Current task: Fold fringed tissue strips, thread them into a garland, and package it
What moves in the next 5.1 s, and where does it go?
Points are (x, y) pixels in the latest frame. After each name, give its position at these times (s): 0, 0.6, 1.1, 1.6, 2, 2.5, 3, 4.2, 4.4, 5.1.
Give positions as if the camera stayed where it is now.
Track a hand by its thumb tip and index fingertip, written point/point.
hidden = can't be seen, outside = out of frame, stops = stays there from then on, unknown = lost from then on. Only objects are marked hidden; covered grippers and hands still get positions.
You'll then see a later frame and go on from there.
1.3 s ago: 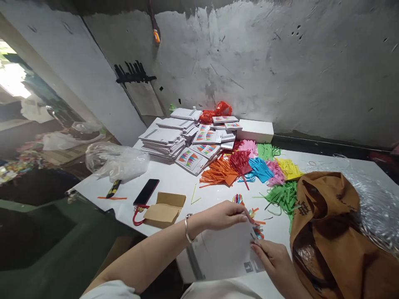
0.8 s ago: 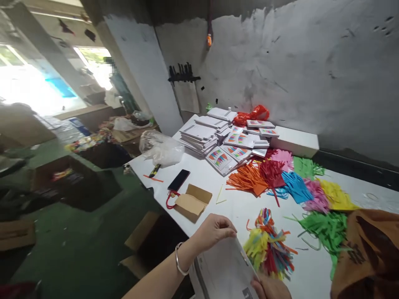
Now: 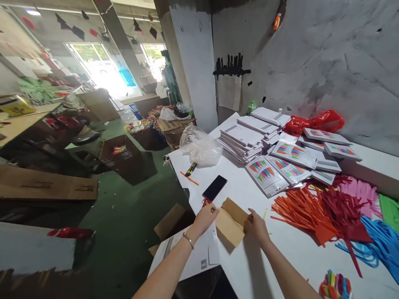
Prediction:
white printed garland package: (186, 254) (218, 249) (230, 250) (232, 254) (240, 246) outside outside hidden hidden (290, 286)
folded brown backing paper: (232, 223) (249, 241) (255, 258) (256, 261) (258, 222) (254, 224) stops
left hand: (219, 210)/(218, 214) (245, 214)/(243, 218) (259, 221)/(255, 230) (258, 219)/(255, 228) (256, 202)/(252, 194) (297, 256)/(287, 254) outside unknown
right hand: (247, 219)/(246, 211) (266, 224)/(263, 217) (266, 223)/(261, 224) (270, 227)/(267, 226) (268, 240)/(279, 221) outside outside outside unknown

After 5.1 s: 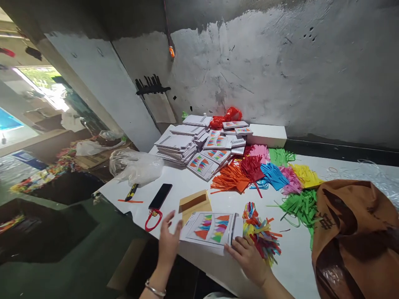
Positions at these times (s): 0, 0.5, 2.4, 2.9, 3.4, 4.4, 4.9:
white printed garland package: (211, 229) (206, 235) (262, 279) (255, 252) (252, 242) (254, 248) (255, 261)
left hand: (182, 220)/(177, 214) (228, 248)/(229, 223) (230, 278)/(236, 268) (230, 263)/(234, 252) unknown
right hand: (240, 255)/(226, 247) (256, 233)/(248, 217) unknown

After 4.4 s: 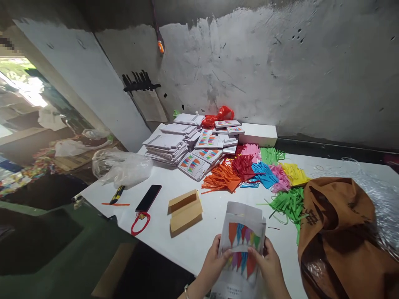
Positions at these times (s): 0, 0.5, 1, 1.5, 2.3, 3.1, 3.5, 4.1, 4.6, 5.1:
white printed garland package: (241, 248) (242, 260) (245, 266) (243, 261) (244, 271) (247, 276) (246, 280) (249, 281) (248, 278) (248, 277)
left hand: (231, 249)/(229, 236) (231, 251)/(229, 240) (227, 253)/(223, 238) (222, 254)/(219, 237) (225, 247)/(224, 249) (233, 251)/(240, 249) (242, 265)/(242, 255) (244, 254)/(247, 250) (240, 250)/(243, 248) (240, 249)/(243, 247)
right hand: (251, 245)/(254, 233) (254, 262)/(261, 241) (266, 263)/(273, 247) (265, 257)/(269, 243) (268, 265)/(272, 260) (263, 256)/(262, 253) (270, 263)/(262, 261) (263, 260)/(250, 250) (262, 261)/(253, 244) (265, 263)/(255, 245)

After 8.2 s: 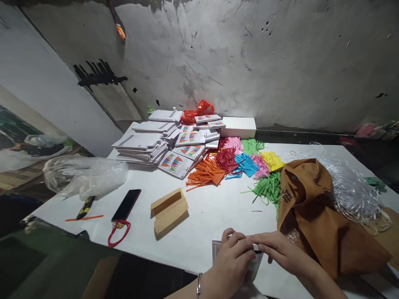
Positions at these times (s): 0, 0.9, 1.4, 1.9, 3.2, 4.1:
white printed garland package: (240, 262) (229, 260) (160, 274) (140, 248) (146, 241) (155, 235)
folded brown backing paper: (170, 213) (170, 213) (170, 213) (170, 213) (176, 211) (173, 200)
left hand: (250, 256)/(260, 258) (226, 240)/(228, 238) (159, 230)/(164, 242) (141, 221)/(144, 234) (162, 206)/(164, 208) (161, 201)/(161, 196)

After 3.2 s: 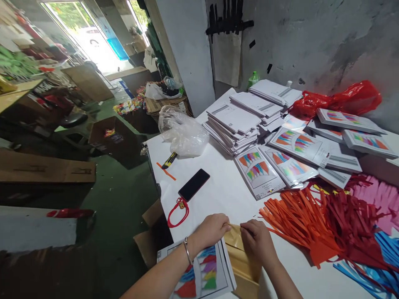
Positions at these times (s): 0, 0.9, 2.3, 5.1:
white printed garland package: (198, 270) (209, 269) hidden hidden
folded brown backing paper: (242, 253) (246, 236) (255, 227) (255, 227)
left hand: (229, 227)/(229, 230) (229, 217)/(230, 205) unknown
right hand: (243, 228)/(239, 227) (254, 249)/(255, 236) unknown

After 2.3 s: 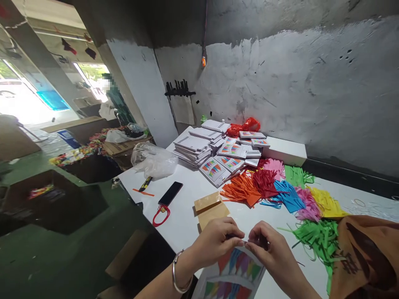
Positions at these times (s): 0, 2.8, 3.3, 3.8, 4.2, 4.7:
right hand: (247, 242)/(251, 243) outside outside unknown

